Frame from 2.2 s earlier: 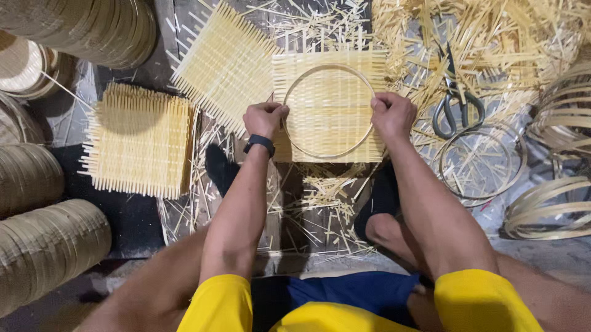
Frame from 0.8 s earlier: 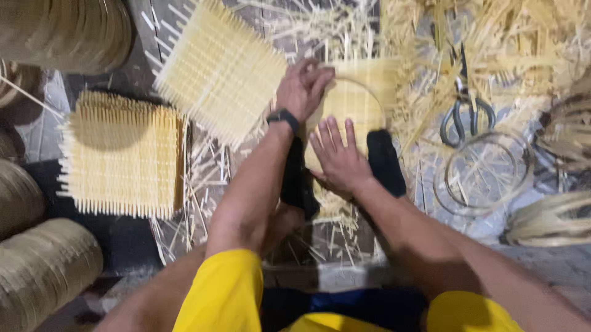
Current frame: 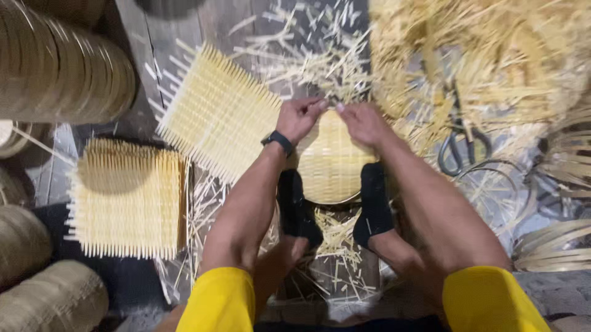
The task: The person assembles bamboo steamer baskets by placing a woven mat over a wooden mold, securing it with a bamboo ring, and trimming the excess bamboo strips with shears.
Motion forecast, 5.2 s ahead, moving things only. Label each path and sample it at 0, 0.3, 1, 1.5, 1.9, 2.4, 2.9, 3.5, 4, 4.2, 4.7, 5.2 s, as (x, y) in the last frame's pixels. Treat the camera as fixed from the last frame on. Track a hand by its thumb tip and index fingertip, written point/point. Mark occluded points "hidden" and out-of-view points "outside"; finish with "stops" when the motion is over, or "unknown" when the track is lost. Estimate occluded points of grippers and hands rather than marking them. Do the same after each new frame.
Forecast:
woven bamboo mat: (331, 157) (330, 153) (318, 160) (318, 160) (330, 154) (332, 148) (332, 141) (330, 150) (339, 154) (339, 157) (344, 164) (341, 164)
thin bamboo ring: (331, 155) (330, 152) (321, 166) (321, 166) (328, 154) (330, 149) (328, 141) (329, 150) (338, 154) (337, 157) (342, 164) (341, 164)
round wooden mold with handle: hidden hidden hidden hidden hidden (331, 147) (329, 141) (331, 150) (339, 154) (340, 156) (344, 164) (343, 164)
large metal shears: (460, 132) (460, 132) (460, 132) (460, 132) (451, 129) (429, 163) (487, 158) (376, 165) (386, 151) (397, 148) (391, 142) (399, 144)
left hand: (323, 106)/(319, 107) (322, 103)/(317, 112) (399, 220)/(422, 217) (382, 204)/(401, 193) (335, 129)/(323, 105) (325, 177)/(331, 175) (343, 139)/(321, 104) (339, 171)/(343, 131) (362, 166)/(335, 133) (358, 172)/(336, 135) (352, 191)/(356, 152) (346, 186)/(337, 136)
right hand: (339, 106)/(353, 128) (352, 107)/(354, 120) (470, 136)/(478, 132) (427, 178)/(437, 164) (445, 167)/(464, 157) (418, 185)/(429, 192) (474, 170)/(478, 177) (367, 169)/(366, 174) (389, 163)/(407, 149) (397, 161)/(415, 155) (403, 153)/(413, 145) (407, 154)/(419, 148)

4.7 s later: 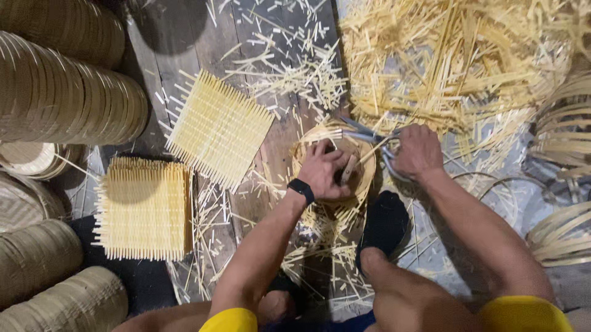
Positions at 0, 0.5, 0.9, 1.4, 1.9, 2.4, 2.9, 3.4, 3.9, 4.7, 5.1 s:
woven bamboo mat: (334, 166) (333, 166) (333, 165) (329, 164) (320, 163) (323, 163) (326, 166) (324, 164) (321, 167) (330, 176) (334, 179)
thin bamboo ring: (334, 166) (333, 166) (333, 165) (329, 165) (320, 164) (323, 163) (326, 166) (324, 164) (321, 167) (330, 177) (334, 179)
round wooden mold with handle: (336, 166) (335, 166) (336, 167) (331, 165) (322, 163) (325, 165) (329, 168) (326, 164) (323, 167) (330, 177) (333, 181)
large metal shears: (380, 142) (387, 143) (389, 141) (388, 139) (368, 139) (380, 146) (367, 141) (370, 135) (368, 137) (435, 121) (435, 121)
left hand: (345, 191)/(347, 154) (341, 187)/(326, 140) (333, 192)/(342, 142) (344, 165)/(298, 142) (342, 160)/(305, 141) (345, 176)/(326, 147) (334, 192)/(341, 156) (346, 175)/(339, 155) (334, 193)/(339, 176) (331, 139)/(326, 133) (327, 142)/(324, 135)
right hand: (397, 151)/(407, 143) (399, 152)/(413, 145) (405, 152)/(414, 143) (400, 151)/(418, 142) (386, 141)/(394, 142) (388, 149)/(407, 148) (378, 148)/(399, 143) (389, 139)/(396, 136) (383, 146)/(399, 141) (374, 167)/(376, 161) (366, 168)/(371, 177)

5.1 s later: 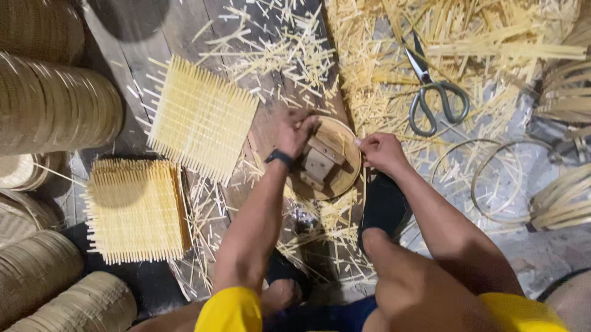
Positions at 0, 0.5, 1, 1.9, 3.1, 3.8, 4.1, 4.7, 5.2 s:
woven bamboo mat: (323, 158) (317, 156) (309, 140) (302, 135) outside outside outside stops
thin bamboo ring: (323, 158) (317, 155) (311, 138) (308, 133) outside outside outside stops
round wooden mold with handle: (322, 160) (317, 156) (310, 139) (317, 138) (367, 151) (356, 150) (328, 135) (335, 142) hidden
woven bamboo mat: (203, 118) (203, 118) (203, 118) (203, 118) (203, 118) (203, 118) (203, 118) (194, 116) (292, 141)
left hand: (311, 120)/(308, 112) (280, 156)/(276, 159) (299, 171)/(301, 169) (275, 129)/(279, 118) outside outside (28, 141)/(1, 118) (234, 149)/(226, 130) (293, 196)/(299, 184)
right hand: (356, 142)/(362, 150) (355, 150)/(360, 151) (339, 159)/(344, 164) (321, 158)/(345, 126) (392, 166)/(378, 144) (376, 167)/(367, 140) (350, 157)/(340, 133) (358, 156)/(361, 142) (345, 138)/(347, 129)

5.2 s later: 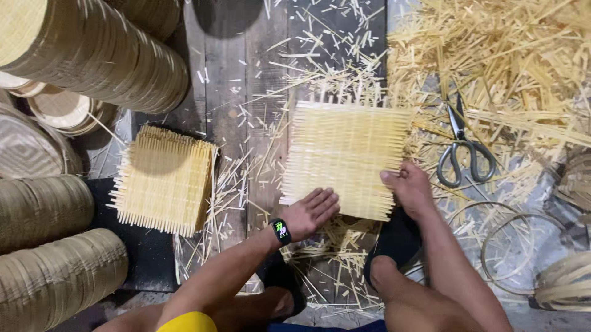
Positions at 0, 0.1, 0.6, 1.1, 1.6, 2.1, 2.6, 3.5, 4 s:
woven bamboo mat: (344, 160) (348, 159) (345, 161) (354, 167) stops
thin bamboo ring: (487, 240) (487, 240) (487, 240) (487, 240) (526, 246) (417, 208) (451, 257) (368, 172) (353, 164)
left hand: (330, 208)/(341, 199) (332, 203)/(334, 191) (303, 164)/(296, 159) (291, 146)/(269, 139) (379, 144)/(387, 136) (353, 164)/(373, 169) (397, 141)/(392, 196) (303, 120)/(310, 133) (309, 159)/(304, 151)
right hand: (382, 174)/(385, 167) (384, 173)/(389, 164) (382, 176)/(388, 170) (457, 248)/(463, 252) (579, 209)/(583, 211) (510, 180)/(505, 172) (410, 210)/(415, 206) (451, 157)/(438, 150) (396, 162)/(398, 157)

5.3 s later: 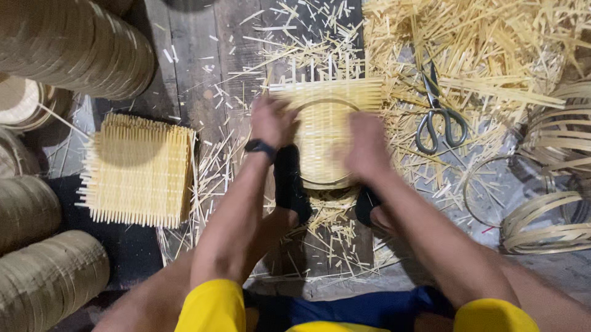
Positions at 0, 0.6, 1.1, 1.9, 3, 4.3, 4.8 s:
round wooden mold with handle: hidden hidden hidden (317, 162) (335, 143) (343, 155) (341, 149)
large metal shears: (437, 111) (437, 111) (437, 111) (425, 119) (420, 153) (382, 126) (386, 126)
woven bamboo mat: (327, 132) (338, 113) (323, 138) (314, 170) (346, 139) (354, 154) (350, 144)
thin bamboo ring: (328, 142) (333, 129) (326, 145) (318, 163) (334, 143) (341, 157) (340, 149)
left hand: (294, 116)/(286, 106) (326, 81)/(322, 87) (328, 95)/(321, 92) (305, 195)/(311, 184) (355, 167)/(333, 115) (339, 176)/(353, 124) (346, 164)/(323, 121)
right hand: (339, 156)/(348, 129) (328, 145)/(334, 120) (349, 101)/(349, 106) (416, 155)/(431, 152) (412, 167)/(428, 152) (385, 134)/(408, 121) (401, 139)/(407, 140)

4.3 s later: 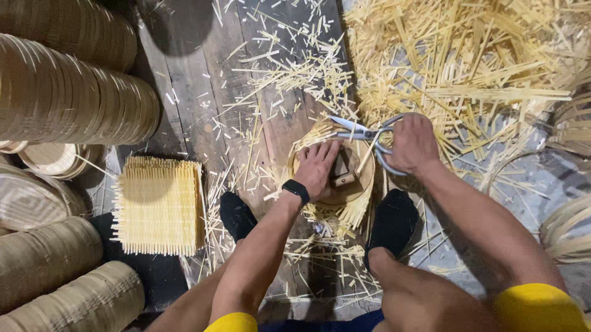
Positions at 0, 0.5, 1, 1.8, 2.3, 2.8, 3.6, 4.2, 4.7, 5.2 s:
round wooden mold with handle: (335, 168) (334, 161) (335, 162) (336, 164) (336, 163) (335, 164) (331, 168) (336, 163) (331, 175) (340, 179)
large metal shears: (369, 136) (377, 132) (384, 133) (384, 133) (375, 129) (377, 131) (386, 130) (436, 193) (451, 107) (432, 126)
woven bamboo mat: (332, 172) (329, 161) (332, 159) (333, 162) (333, 159) (335, 162) (331, 168) (336, 163) (331, 175) (340, 179)
left hand: (336, 188)/(339, 136) (342, 175)/(312, 137) (332, 184)/(335, 139) (346, 185)/(324, 136) (333, 177)/(344, 135) (346, 183)/(331, 136) (324, 179)/(350, 158) (342, 168)/(327, 143) (327, 141)/(317, 136) (345, 138)/(339, 135)
right hand: (379, 140)/(402, 124) (399, 142)/(408, 142) (394, 149)/(407, 137) (414, 133)/(419, 135) (403, 135)/(407, 128) (413, 134)/(415, 135) (407, 136)/(407, 131) (428, 202)/(438, 207) (446, 119)/(465, 123) (372, 168)/(377, 170)

